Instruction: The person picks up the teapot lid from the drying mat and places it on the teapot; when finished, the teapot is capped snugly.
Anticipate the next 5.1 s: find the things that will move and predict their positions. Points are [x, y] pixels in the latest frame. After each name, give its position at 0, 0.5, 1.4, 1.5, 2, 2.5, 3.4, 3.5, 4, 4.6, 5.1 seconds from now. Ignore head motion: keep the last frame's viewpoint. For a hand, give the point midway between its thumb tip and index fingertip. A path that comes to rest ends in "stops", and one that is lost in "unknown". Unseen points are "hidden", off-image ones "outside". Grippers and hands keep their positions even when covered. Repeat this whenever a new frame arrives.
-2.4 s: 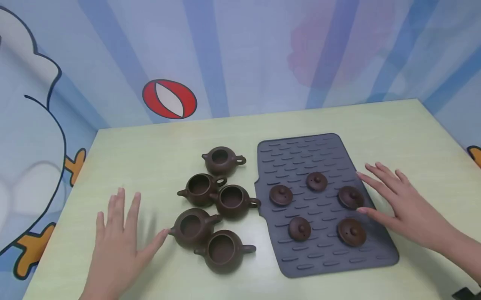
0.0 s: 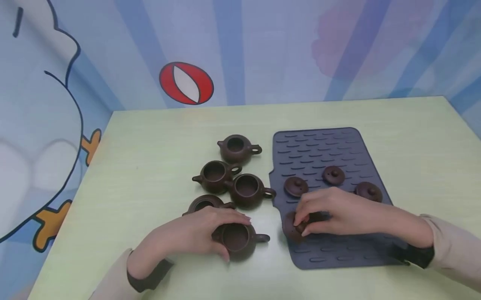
brown clay teapot lid: [296, 227] [258, 233] [236, 237] stops
brown clay teapot lid: hidden hidden hidden hidden hidden hidden [312, 222] [313, 222] [313, 222] [291, 216] [250, 202]
left hand: [240, 234] [240, 234] [236, 239] [236, 238] [240, 233] [217, 211] [212, 208] stops
right hand: [296, 226] [262, 230] [236, 232] [236, 232] [251, 227] [282, 217] [309, 220] [309, 220] [309, 221] [289, 216] [252, 203]

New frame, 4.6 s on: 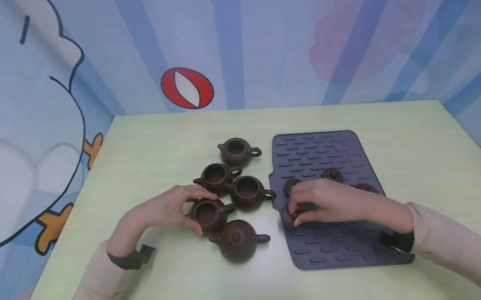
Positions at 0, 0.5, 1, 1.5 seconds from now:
brown clay teapot lid: [291, 217] [251, 203] [212, 211] [206, 213]
right hand: [289, 217] [253, 204] [216, 210] [207, 209]

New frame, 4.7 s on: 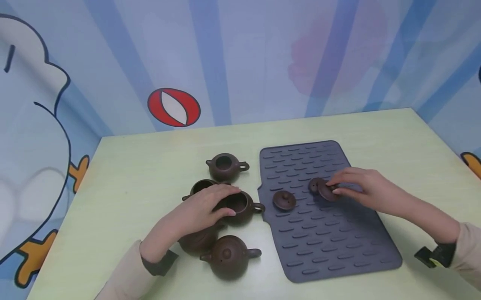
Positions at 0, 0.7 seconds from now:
brown clay teapot lid: [328, 191] [255, 193]
left hand: [237, 198] [235, 188]
right hand: [324, 188] [258, 189]

